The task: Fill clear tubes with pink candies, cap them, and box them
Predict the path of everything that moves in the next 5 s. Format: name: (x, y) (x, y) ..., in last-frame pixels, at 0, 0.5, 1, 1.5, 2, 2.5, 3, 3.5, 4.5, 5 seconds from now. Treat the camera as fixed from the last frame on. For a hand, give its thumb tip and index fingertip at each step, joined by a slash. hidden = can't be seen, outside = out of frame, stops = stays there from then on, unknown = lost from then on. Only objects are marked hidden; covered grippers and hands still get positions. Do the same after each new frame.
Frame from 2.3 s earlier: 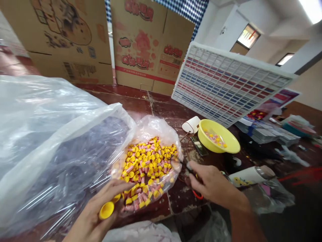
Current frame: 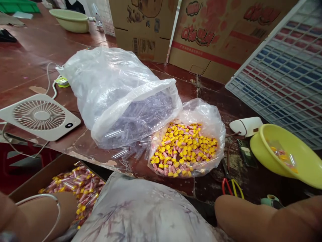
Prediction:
clear candy tubes: hidden hidden hidden hidden (134, 177) (155, 172) (149, 150) (140, 151) (147, 167) (135, 151)
pink candy with yellow cap: hidden hidden hidden (172, 157) (156, 170) (157, 167) (149, 150) (138, 150) (146, 166) (132, 153)
pink candy with yellow cap: hidden hidden hidden hidden hidden hidden hidden (171, 147) (152, 165) (137, 149)

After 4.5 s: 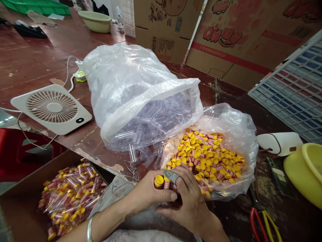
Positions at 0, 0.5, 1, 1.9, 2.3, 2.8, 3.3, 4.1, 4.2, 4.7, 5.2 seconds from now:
clear candy tubes: (161, 183) (145, 158) (146, 156) (144, 176) (147, 175) (142, 186) hidden hidden hidden hidden hidden
pink candy with yellow cap: (159, 182) (142, 160) (143, 158) (137, 177) (138, 175) (134, 186) hidden hidden hidden hidden hidden
pink candy with yellow cap: (167, 182) (147, 156) (149, 153) (150, 174) (148, 171) (144, 182) hidden hidden hidden hidden hidden
pink candy with yellow cap: hidden hidden hidden (165, 179) (158, 181) (151, 190) hidden hidden hidden hidden hidden
clear candy tubes: hidden hidden hidden hidden hidden hidden hidden (152, 191) (154, 191) (149, 189) (147, 176)
pink candy with yellow cap: hidden hidden hidden hidden hidden hidden hidden (162, 189) (160, 189) (150, 188) (147, 176)
left hand: (180, 199)/(176, 190) (136, 153)/(145, 149) (137, 152)/(147, 148) (159, 191)/(152, 186) (160, 185)/(152, 185) (154, 204)/(148, 197) (77, 184)/(73, 190) (161, 197)/(162, 193) (164, 196)/(162, 195) (149, 196)/(153, 193) (144, 170)/(157, 164)
right hand: (159, 201)/(168, 176) (199, 171)/(201, 173) (189, 165)/(191, 168) (174, 182)/(172, 174) (147, 205)/(157, 173) (141, 218)/(149, 186) (176, 171)/(181, 175) (169, 194)/(166, 187) (157, 209)/(159, 182) (165, 195)/(172, 172) (181, 164)/(186, 167)

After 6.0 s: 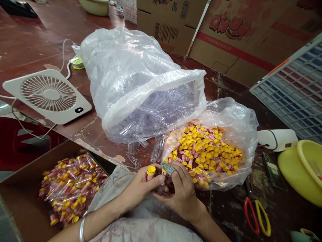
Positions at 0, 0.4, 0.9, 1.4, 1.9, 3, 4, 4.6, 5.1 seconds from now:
clear candy tubes: (152, 173) (146, 161) (145, 166) (140, 160) (122, 151) (142, 167) hidden hidden hidden
pink candy with yellow cap: (151, 172) (145, 163) (144, 168) (136, 160) (117, 154) (134, 166) hidden hidden hidden
pink candy with yellow cap: (164, 172) (149, 158) (146, 162) (143, 157) (126, 147) (145, 165) hidden hidden hidden
pink candy with yellow cap: hidden hidden (189, 157) (160, 158) (163, 145) (153, 167) hidden hidden hidden
clear candy tubes: hidden hidden hidden hidden hidden hidden (157, 164) (156, 166) (162, 170)
left hand: (169, 178)/(166, 179) (151, 161)/(151, 159) (143, 167)/(145, 163) (156, 166)/(154, 157) (139, 149)/(137, 141) (154, 170)/(153, 170) (75, 174)/(73, 174) (157, 167)/(159, 163) (170, 176)/(170, 171)
right hand: (153, 188)/(163, 172) (189, 156)/(195, 158) (193, 161)/(193, 156) (166, 159)/(164, 157) (169, 146)/(169, 143) (156, 175)/(155, 158) (176, 161)/(178, 161) (182, 159)/(181, 158) (188, 161)/(187, 153)

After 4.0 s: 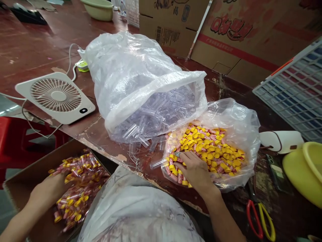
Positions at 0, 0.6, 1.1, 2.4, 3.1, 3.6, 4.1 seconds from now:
clear candy tubes: (157, 164) (157, 165) (162, 169) (161, 147) (167, 162) (182, 143) (180, 153)
left hand: (79, 172)/(77, 172) (158, 167)/(159, 163) (170, 175)/(170, 170) (158, 146)/(161, 142) (185, 166)/(179, 164) (178, 132)/(183, 130) (190, 159)/(186, 152)
right hand: (176, 161)/(178, 161) (183, 159)/(182, 158) (187, 160)/(187, 153) (197, 146)/(198, 145) (167, 168)/(179, 158) (204, 151)/(204, 152) (207, 153)/(210, 145)

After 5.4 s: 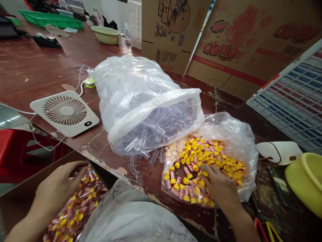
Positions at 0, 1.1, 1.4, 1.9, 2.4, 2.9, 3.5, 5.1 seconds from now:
clear candy tubes: hidden (163, 179) (167, 183) (152, 139) (139, 145) (153, 174) (167, 172) (158, 179)
pink candy with yellow cap: hidden hidden hidden hidden hidden (178, 172) (172, 171) (163, 178)
left hand: (89, 167)/(89, 165) (172, 190)/(173, 167) (172, 179)/(169, 162) (162, 137)/(160, 130) (155, 144)/(152, 138) (168, 175)/(167, 172) (181, 184)/(180, 175) (173, 188)/(172, 185)
right hand: (204, 172)/(204, 172) (179, 175)/(176, 168) (161, 195)/(168, 168) (192, 170)/(197, 161) (188, 160)/(191, 160) (189, 174)/(185, 174) (165, 195)/(176, 164) (162, 193)/(174, 166)

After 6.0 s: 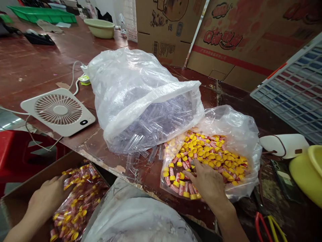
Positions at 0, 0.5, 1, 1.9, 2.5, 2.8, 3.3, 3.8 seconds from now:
clear candy tubes: hidden (160, 150) (161, 161) (178, 176) (184, 136) (182, 147) (180, 154) (175, 117)
right hand: (187, 169)/(192, 165) (194, 171)/(195, 170) (192, 167)/(193, 164) (166, 187)/(179, 166) (194, 149)/(197, 149) (211, 152)/(211, 151) (183, 172)/(194, 153) (208, 155)/(216, 148)

